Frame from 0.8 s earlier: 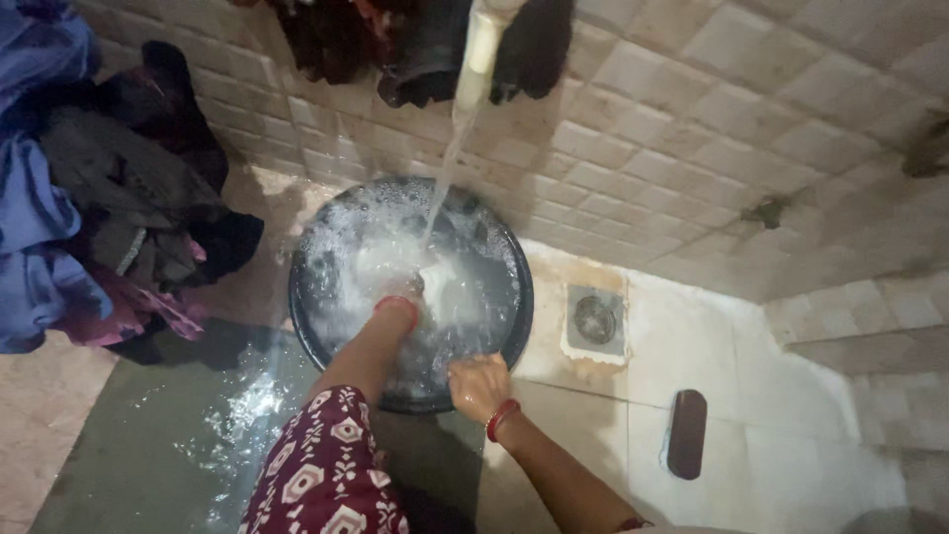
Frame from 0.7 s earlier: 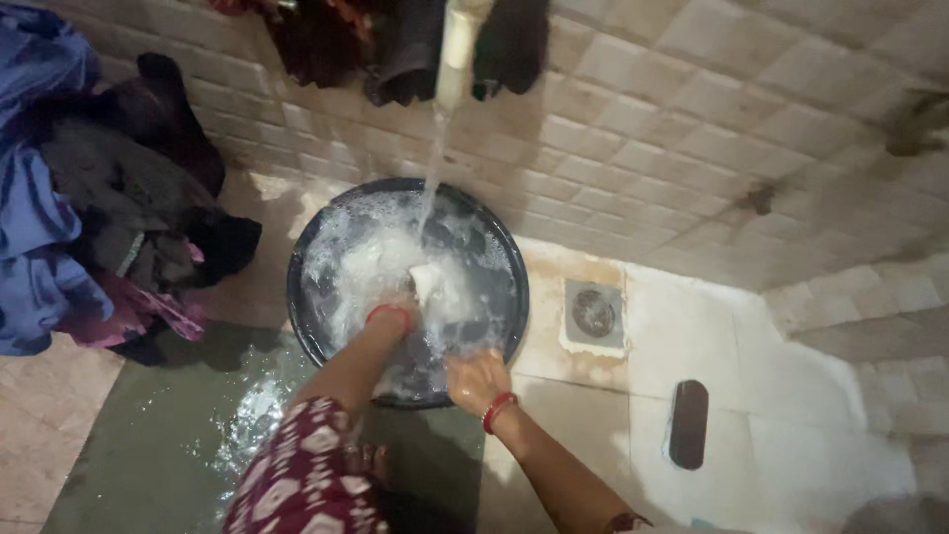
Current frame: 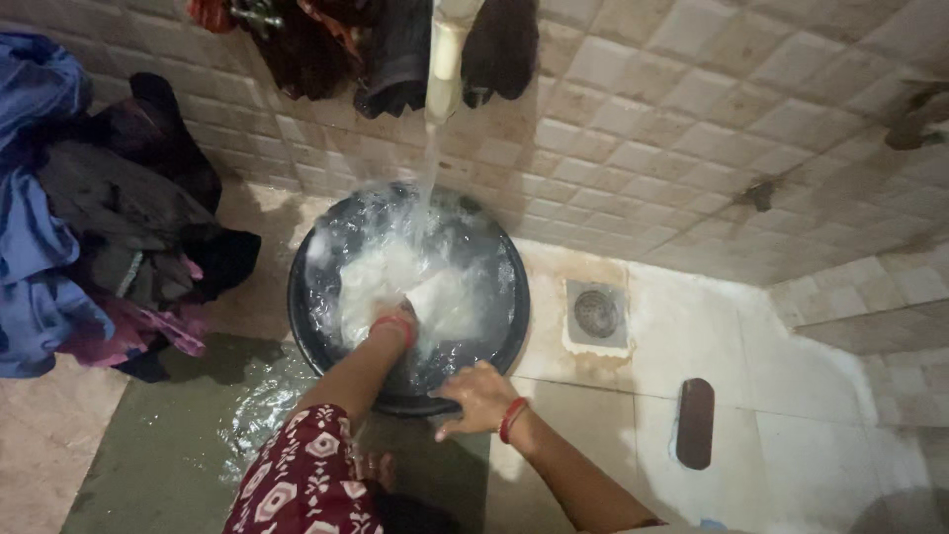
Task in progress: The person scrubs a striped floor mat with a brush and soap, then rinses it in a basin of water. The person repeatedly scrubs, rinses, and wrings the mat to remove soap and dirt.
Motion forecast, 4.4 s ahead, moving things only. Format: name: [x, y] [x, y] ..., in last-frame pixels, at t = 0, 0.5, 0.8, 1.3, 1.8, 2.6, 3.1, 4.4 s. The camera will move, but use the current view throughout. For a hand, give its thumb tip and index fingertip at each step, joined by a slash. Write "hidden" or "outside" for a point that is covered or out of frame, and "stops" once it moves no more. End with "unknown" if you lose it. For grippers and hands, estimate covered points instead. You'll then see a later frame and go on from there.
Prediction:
black plastic basin: [409, 300] [442, 378] [465, 498] outside [622, 451] [447, 378] [452, 366] [452, 366]
cream striped floor mat: [403, 297] [407, 275] [403, 289] [383, 279] [288, 272] [391, 132] [431, 318] [431, 318]
left hand: [411, 312]/[404, 310] [410, 236]/[391, 241] [408, 153]/[382, 172] [327, 40]/[336, 93] outside/[190, 2] outside [400, 199]/[384, 197] [419, 300]/[409, 278]
right hand: [448, 416]/[441, 394] [482, 423]/[466, 411] [508, 483]/[491, 450] [599, 507]/[600, 471] [706, 417]/[707, 415] [458, 462]/[435, 445] [453, 449]/[447, 423] [491, 396]/[502, 351]

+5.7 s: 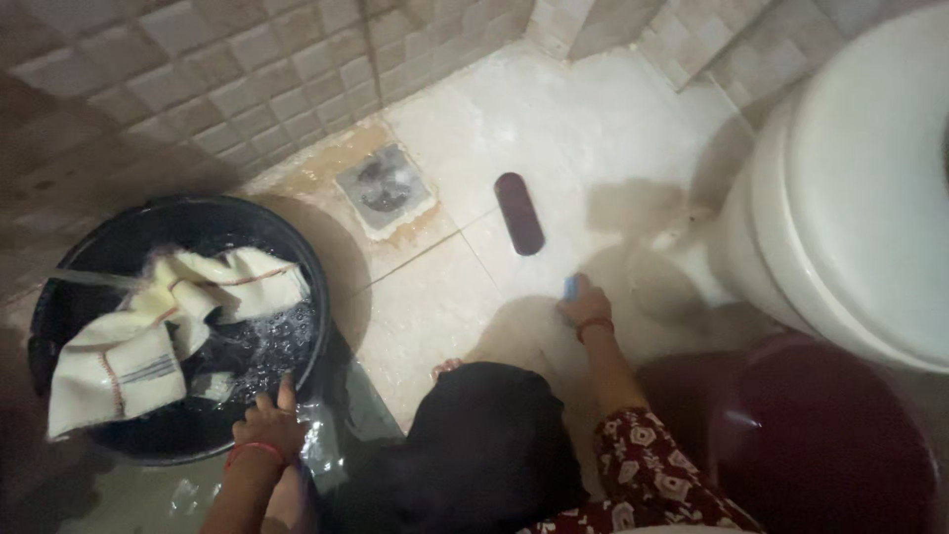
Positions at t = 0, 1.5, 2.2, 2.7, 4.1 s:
black plastic basin: [181, 329] [191, 332] [190, 330] [191, 328] [213, 333]
brown scrub brush with white bristles: [519, 214] [454, 268] [473, 252] [473, 252] [461, 254]
blue soap bar: [571, 289] [581, 311] [561, 307] [548, 314] [469, 247]
left hand: [312, 422]/[285, 374] [319, 422]/[294, 376] [321, 417]/[296, 371] [318, 416]/[297, 371] [320, 405]/[311, 391]
right hand: [563, 300]/[574, 279] [476, 269]/[483, 267] [561, 313]/[566, 293] [552, 320]/[555, 298] [451, 259]/[458, 223]

